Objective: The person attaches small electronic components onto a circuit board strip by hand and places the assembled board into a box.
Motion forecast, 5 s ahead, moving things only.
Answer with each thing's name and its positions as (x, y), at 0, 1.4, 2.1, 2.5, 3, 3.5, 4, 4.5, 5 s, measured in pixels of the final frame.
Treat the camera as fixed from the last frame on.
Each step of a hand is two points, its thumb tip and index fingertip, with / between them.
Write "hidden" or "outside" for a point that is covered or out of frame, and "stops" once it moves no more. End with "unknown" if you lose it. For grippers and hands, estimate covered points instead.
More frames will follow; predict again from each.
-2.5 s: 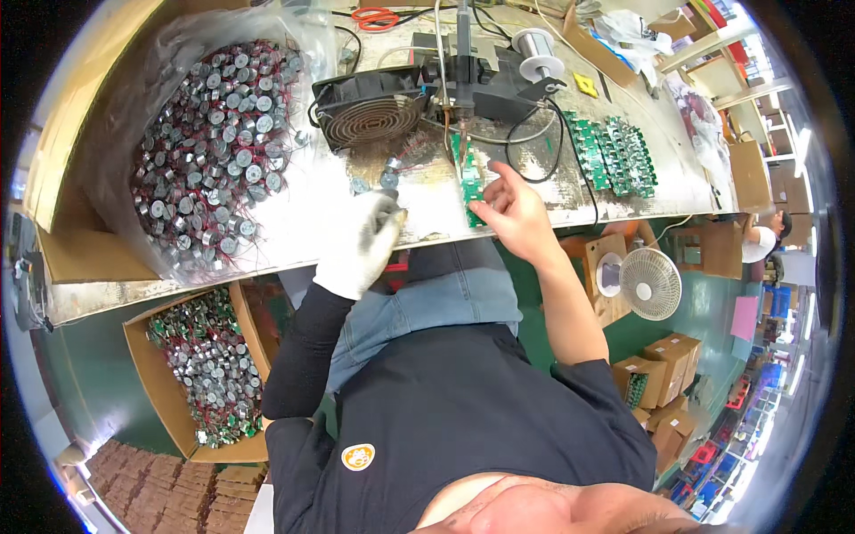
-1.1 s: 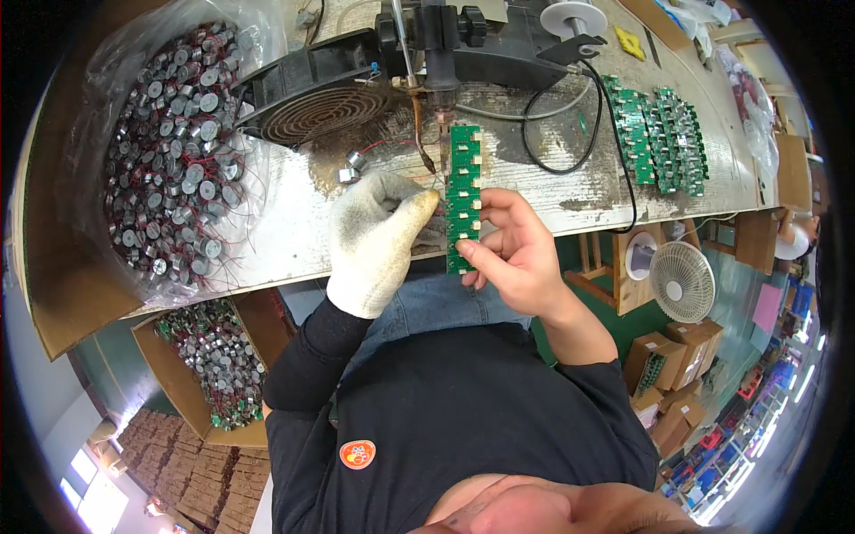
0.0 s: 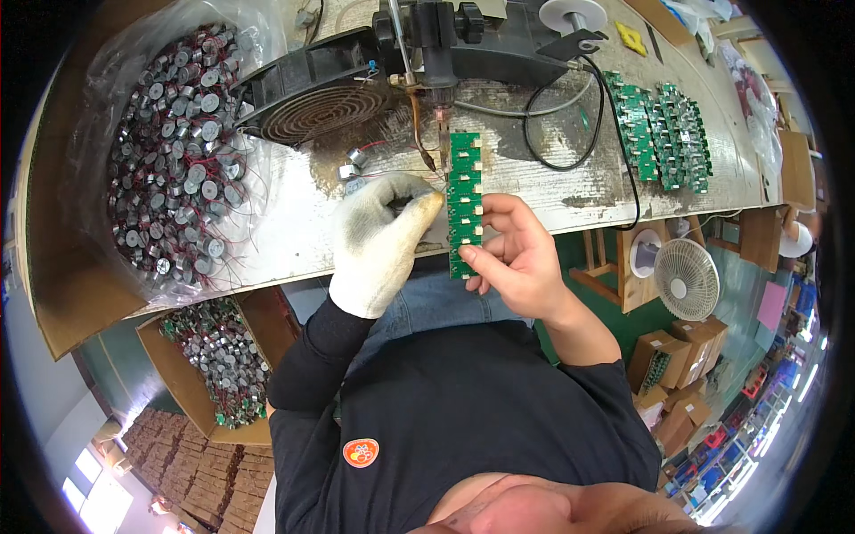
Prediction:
green circuit board strip: (465, 204) (475, 192) (479, 165) (477, 167) (481, 168) (467, 176) stops
round silver component with wires: (357, 156) hidden (372, 141) stops
round silver component with wires: hidden hidden hidden (217, 249) (265, 258) stops
left hand: (428, 201)/(429, 200) (399, 196)/(389, 182) (218, 211)/(208, 195) (166, 209)/(161, 203) (226, 209)/(230, 197) (389, 216)/(391, 209) (426, 204)/(428, 206) stops
right hand: (468, 253)/(473, 207) (475, 235)/(483, 188) (483, 205)/(488, 165) (479, 207)/(484, 167) (482, 209)/(487, 169) (468, 224)/(473, 178) (467, 234)/(471, 181) (465, 232)/(471, 179) unknown

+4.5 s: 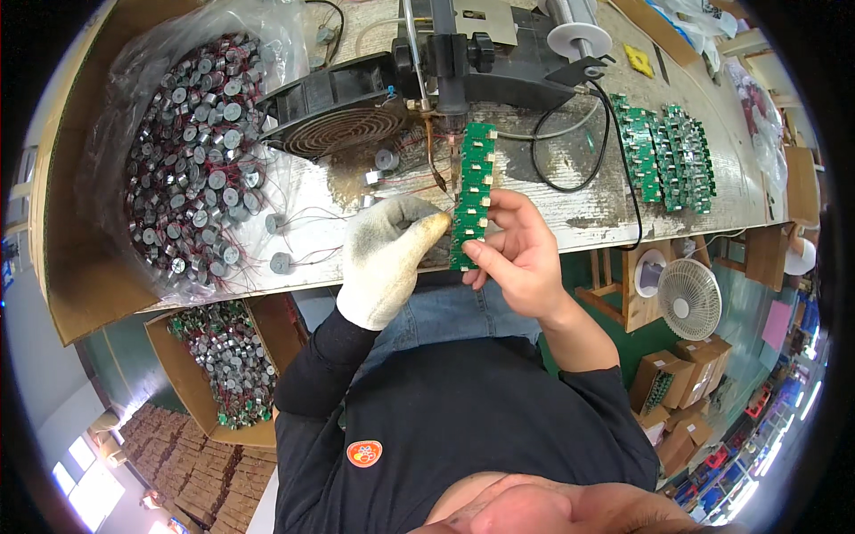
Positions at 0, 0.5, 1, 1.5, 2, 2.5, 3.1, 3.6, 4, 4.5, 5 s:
green circuit board strip: (473, 195) (472, 199) (471, 204) (471, 203) (479, 191) (478, 188) (475, 189) (473, 185) (475, 178) (474, 182) (474, 187)
round silver component with wires: (282, 263) (282, 263) (282, 263) (282, 263) (282, 263) (282, 263) (320, 251) hidden hidden hidden hidden
left hand: (436, 220)/(442, 222) (435, 223)/(441, 224) (441, 216)/(443, 222) (442, 215)/(444, 220) (322, 270)/(304, 259) (346, 265)/(332, 242) (384, 249)/(384, 247) (437, 223)/(439, 228) (436, 217)/(438, 219) stops

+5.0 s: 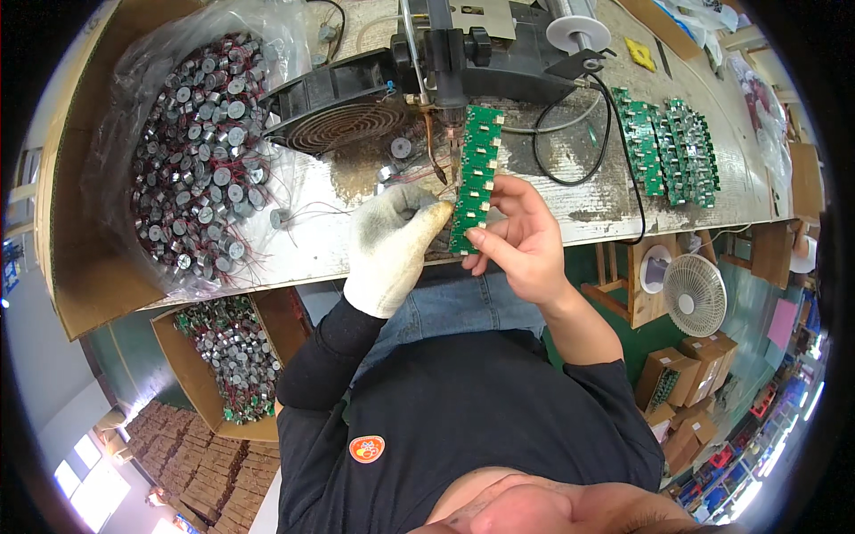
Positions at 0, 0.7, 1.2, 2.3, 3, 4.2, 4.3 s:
green circuit board strip: (476, 180) (473, 183) (488, 173) (484, 171) (480, 166) (478, 156) (478, 154)
left hand: (438, 207)/(439, 212) (437, 212)/(439, 214) (283, 245)/(265, 234) (362, 226)/(363, 220) (439, 214)/(441, 218) stops
right hand: (477, 234)/(483, 185) (475, 238)/(483, 187) (487, 224)/(497, 177) (484, 220)/(490, 176) (481, 223)/(486, 170) (478, 214)/(486, 161) (479, 212)/(485, 160)

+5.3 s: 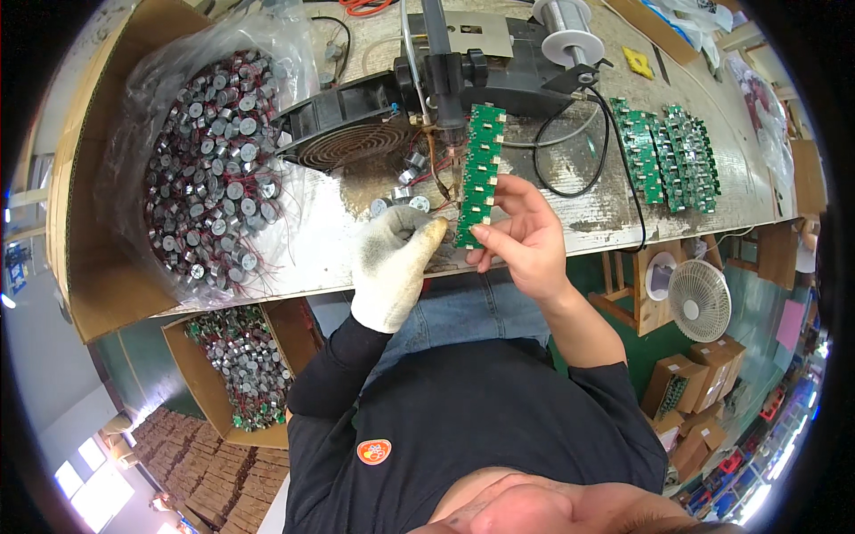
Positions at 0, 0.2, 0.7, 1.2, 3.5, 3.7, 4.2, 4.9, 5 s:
green circuit board strip: (481, 176) (481, 174) (482, 171) (478, 174) (481, 180) (487, 174) (501, 166) stops
left hand: (436, 227)/(433, 227) (434, 224)/(431, 224) (439, 215)/(434, 224) (440, 219)/(434, 219) (426, 233)/(420, 231) (418, 247)/(410, 233) (364, 244)/(343, 221) (266, 202)/(262, 200) (263, 200)/(261, 198)

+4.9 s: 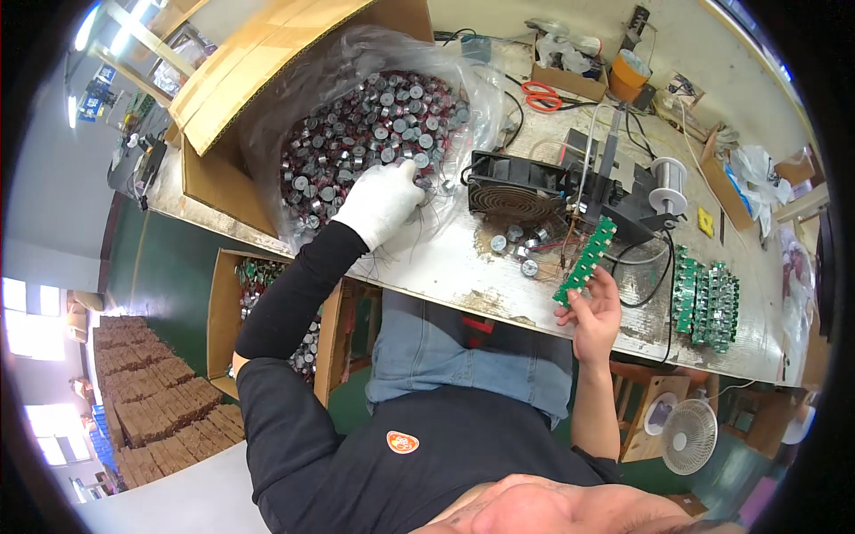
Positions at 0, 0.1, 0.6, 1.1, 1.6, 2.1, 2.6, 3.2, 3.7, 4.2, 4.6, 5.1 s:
green circuit board strip: (586, 260) (588, 261) (585, 260) (584, 263) (580, 264) (583, 258) (591, 252) (591, 253) (591, 257) (590, 253) (589, 258) (584, 345)
left hand: (409, 205)/(405, 201) (407, 202)/(407, 199) (392, 174)/(398, 163) (458, 233)/(458, 226) (524, 292)/(523, 292) (540, 294)/(536, 298) (540, 292)/(534, 292) (536, 292)/(534, 291) (538, 291)/(537, 293) (541, 286)/(540, 289) (541, 291)/(536, 293) (548, 355)/(563, 332)
right hand: (573, 294)/(591, 266) (572, 294)/(590, 267) (572, 292)/(589, 265) (570, 296)/(586, 268) (568, 302)/(583, 270) (569, 296)/(585, 264) (575, 289)/(593, 257) (574, 290)/(593, 258) (573, 293)/(592, 260) (573, 291)/(592, 259) (572, 295)/(591, 263) (565, 380)/(586, 349)

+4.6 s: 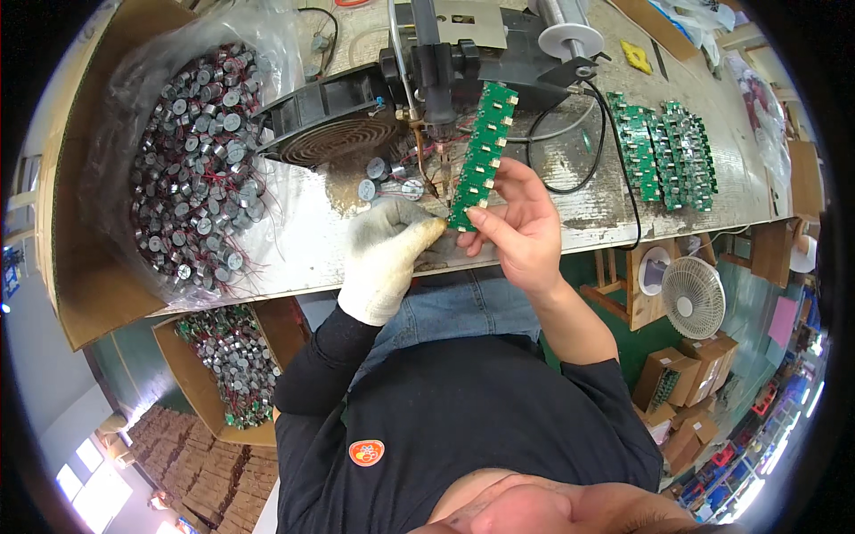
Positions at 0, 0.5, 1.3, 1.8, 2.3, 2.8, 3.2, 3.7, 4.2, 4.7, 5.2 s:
green circuit board strip: (482, 156) (517, 273) (292, 392) (305, 384) (314, 381) (317, 376) (313, 369) (232, 307) (224, 237) (222, 226) (223, 216)
left hand: (435, 224)/(432, 227) (477, 296)/(478, 273) (313, 418)/(324, 366) (330, 408)/(337, 364) (342, 400)/(347, 362) (339, 399)/(348, 355) (338, 386)/(341, 345) (253, 313)/(247, 281) (239, 235)/(248, 212) (228, 238)/(227, 215) (220, 237)/(220, 212)
right hand: (477, 213)/(489, 160) (508, 324)/(521, 275) outside outside outside outside outside (275, 249)/(266, 246) (264, 189)/(263, 201) (250, 178)/(242, 194) (240, 184)/(234, 193)

